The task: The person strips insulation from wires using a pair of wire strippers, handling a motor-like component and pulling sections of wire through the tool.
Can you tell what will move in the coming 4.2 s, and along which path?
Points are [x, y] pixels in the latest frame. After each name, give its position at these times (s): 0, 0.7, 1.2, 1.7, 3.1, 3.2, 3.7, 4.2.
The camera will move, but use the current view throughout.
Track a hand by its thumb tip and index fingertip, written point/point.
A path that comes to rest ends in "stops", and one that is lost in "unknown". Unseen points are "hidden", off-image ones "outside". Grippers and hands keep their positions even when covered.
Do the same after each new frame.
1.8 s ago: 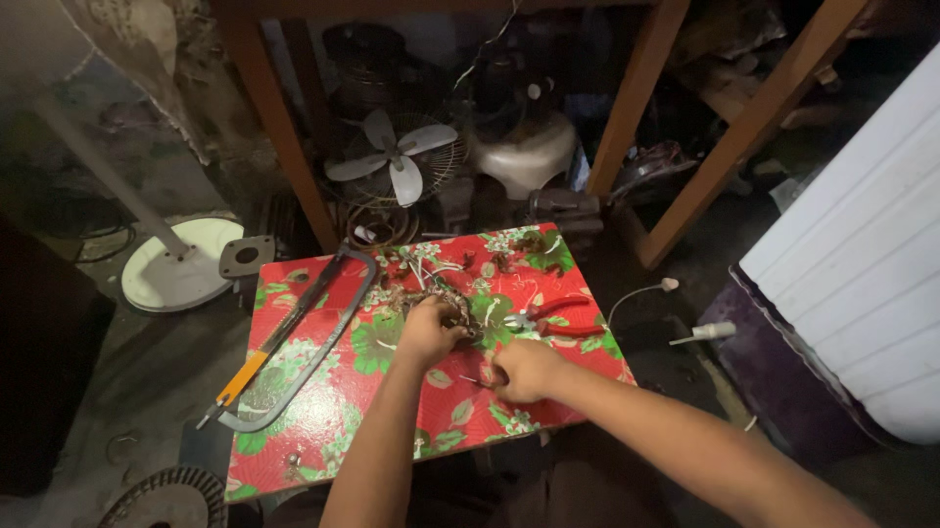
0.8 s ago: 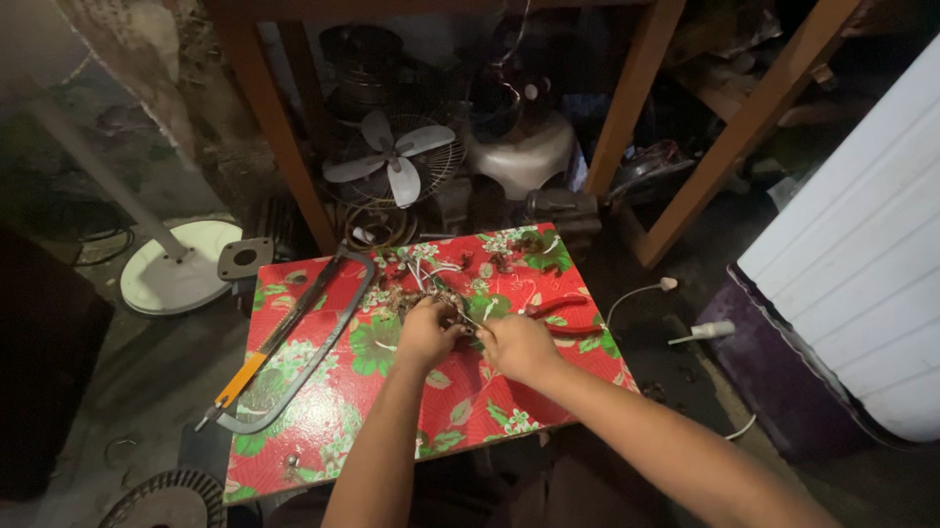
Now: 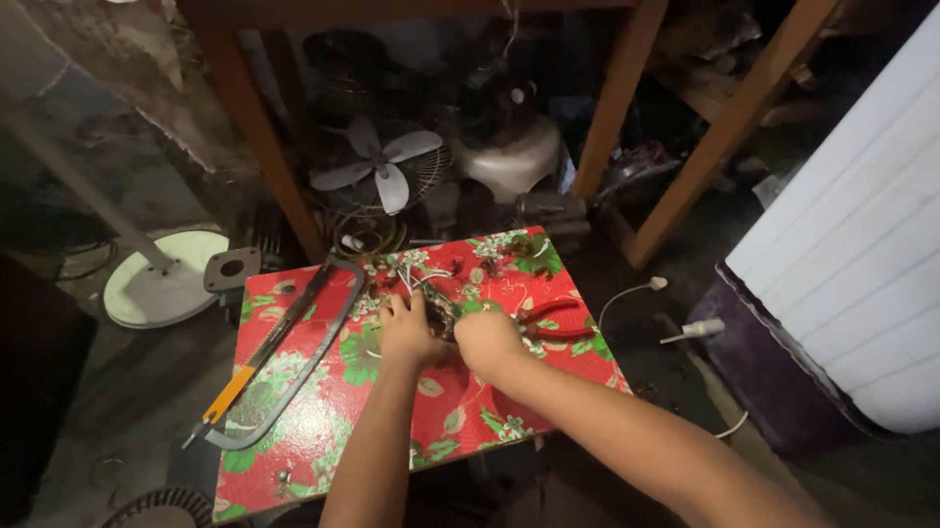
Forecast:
red-handled wire cutters: [546, 320] [546, 320] [546, 320] [546, 320] [546, 320] [546, 320] [530, 324] [509, 308]
right hand: [469, 339]/[473, 339] [466, 335]/[474, 338] [466, 328]/[474, 342] [470, 329]/[470, 330] [487, 324]/[490, 324] [493, 312]/[499, 302] [547, 356]/[531, 319] [539, 333]/[526, 317]

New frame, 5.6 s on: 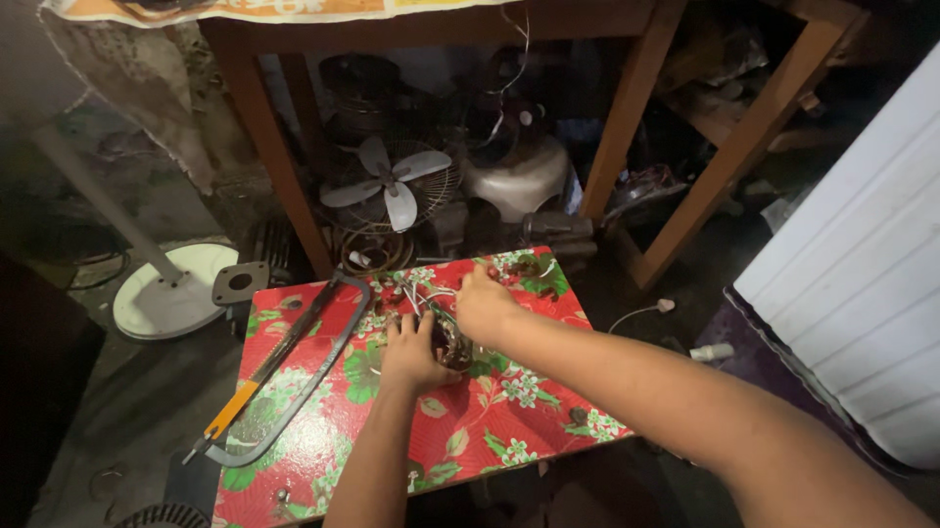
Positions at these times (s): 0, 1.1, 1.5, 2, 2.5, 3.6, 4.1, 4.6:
motor stator with copper windings: [444, 342] [442, 341] [432, 331] [430, 328] [434, 328] stops
red-handled wire cutters: hidden [498, 340] [507, 328] [506, 326] [508, 327] [509, 326] [488, 360] [480, 365]
left hand: [457, 382]/[428, 311] [459, 380]/[430, 311] [440, 372]/[440, 306] [444, 363]/[444, 303] [444, 360]/[444, 304] [455, 352]/[443, 303] [455, 385]/[436, 305] [458, 380]/[435, 303]
right hand: [477, 326]/[481, 313] [530, 361]/[503, 336] [527, 352]/[520, 326] [528, 354]/[528, 329] [529, 353]/[527, 329] [526, 356]/[526, 329] [524, 388]/[501, 357] [505, 403]/[496, 379]

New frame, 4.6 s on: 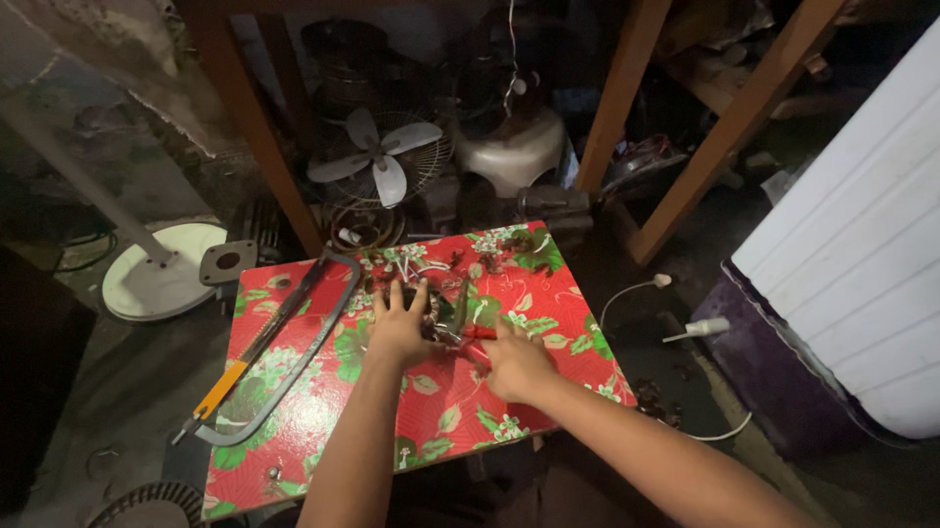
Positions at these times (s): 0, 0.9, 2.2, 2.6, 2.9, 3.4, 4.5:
red-handled wire cutters: [470, 340] [467, 342] [474, 325] [483, 322] [485, 317] [484, 320] [471, 327]
left hand: [449, 356]/[424, 278] [448, 355]/[427, 281] [444, 355]/[427, 281] [446, 352]/[427, 279] [441, 324]/[424, 280] [437, 329]/[425, 279] [450, 354]/[421, 280]
right hand: [495, 378]/[486, 353] [482, 378]/[483, 359] [481, 341]/[490, 313] [492, 337]/[496, 309] [491, 331]/[500, 308] [494, 335]/[501, 307] [496, 356]/[489, 332]

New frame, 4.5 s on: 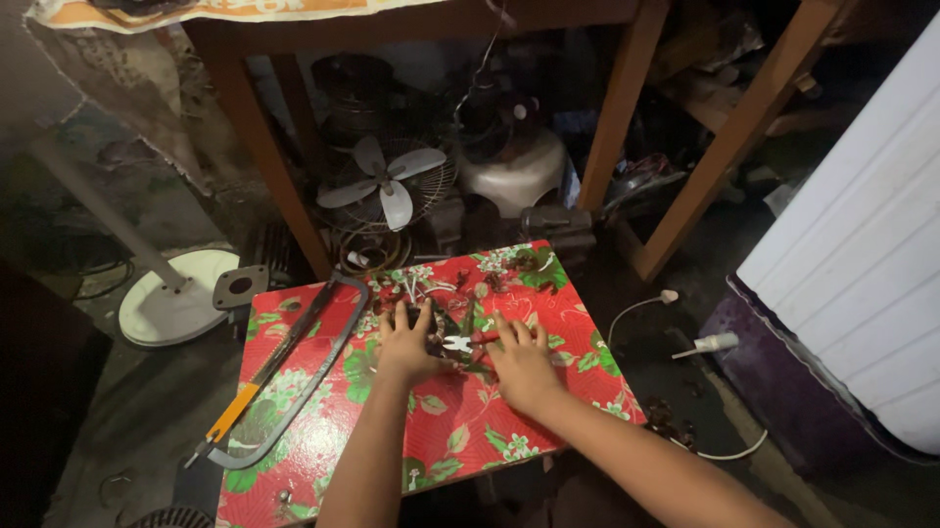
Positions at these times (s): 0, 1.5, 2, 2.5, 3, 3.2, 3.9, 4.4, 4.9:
red-handled wire cutters: [476, 346] [473, 350] [471, 357] [473, 344] [474, 338] [473, 343] [480, 335] [483, 333] [493, 320]
left hand: [456, 373]/[426, 301] [453, 369]/[425, 299] [454, 369]/[426, 300] [450, 369]/[427, 302] [448, 370]/[426, 303] [448, 368]/[425, 302] [449, 368]/[425, 302] [433, 329]/[427, 300] [434, 327]/[430, 303]
right hand: [501, 375]/[494, 351] [494, 395]/[494, 358] [488, 383]/[491, 362] [494, 378]/[499, 357] [507, 350]/[498, 313] [488, 361]/[494, 321] [487, 350]/[499, 329] [494, 350]/[506, 324] [498, 337]/[521, 308]

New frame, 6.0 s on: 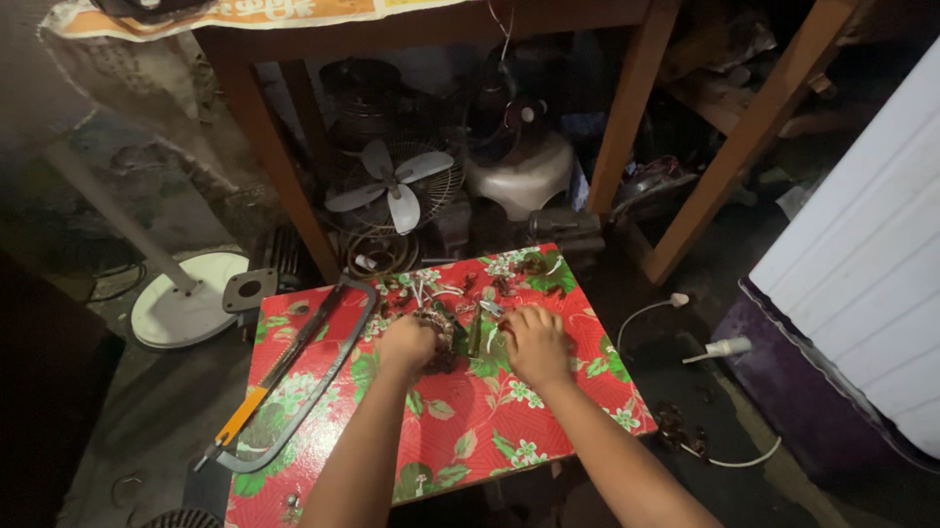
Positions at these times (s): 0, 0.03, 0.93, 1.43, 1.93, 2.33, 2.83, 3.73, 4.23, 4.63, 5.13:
red-handled wire cutters: [507, 318] [507, 319] [527, 327] stops
left hand: [436, 338]/[436, 336] [433, 337]/[435, 335] [440, 341]/[428, 338] [434, 332]/[428, 327] [448, 335]/[438, 334] [449, 332]/[437, 333] [455, 343]/[444, 333] [443, 336]/[442, 335] [438, 329]/[441, 331] [446, 336]/[442, 335] [428, 317]/[428, 309]
right hand: [503, 333]/[509, 317] [502, 334]/[505, 319] [458, 349]/[463, 344] [456, 347]/[463, 338] [462, 343]/[466, 335] [457, 349]/[464, 341] [477, 328]/[478, 327] [457, 360]/[465, 351] [465, 352]/[469, 351] [502, 332]/[503, 327] [526, 343]/[534, 328]

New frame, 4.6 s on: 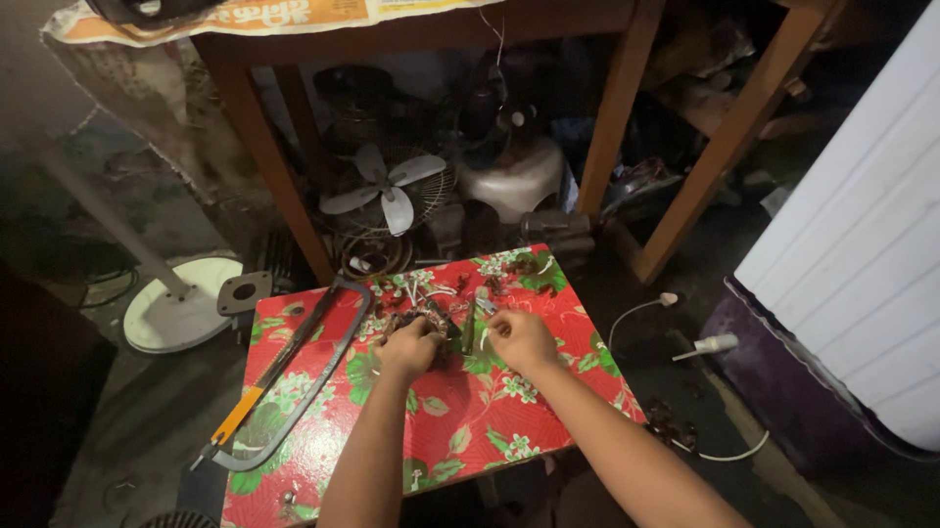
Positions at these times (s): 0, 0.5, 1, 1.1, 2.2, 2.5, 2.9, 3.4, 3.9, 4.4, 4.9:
red-handled wire cutters: [498, 312] [512, 321] [516, 317] [517, 318] [491, 332] [495, 342] [494, 348] [492, 349] [491, 340] [485, 336] [486, 329]
left hand: [438, 336]/[434, 335] [421, 317]/[420, 310] [444, 340]/[438, 337] [438, 339]/[438, 335] [437, 343]/[425, 301] [431, 342]/[422, 299] [434, 339]/[420, 300] [437, 338]/[423, 300] [436, 340]/[421, 302] [437, 338]/[420, 301] [448, 355]/[417, 302]
right hand: [494, 331]/[495, 327] [517, 342]/[525, 327] [515, 339]/[532, 328] [516, 339]/[533, 329] [509, 364]/[489, 345] [524, 380]/[506, 355] [508, 384]/[494, 369] [504, 379]/[498, 375] [514, 363]/[504, 346] [496, 356]/[500, 335] [497, 352]/[505, 323]

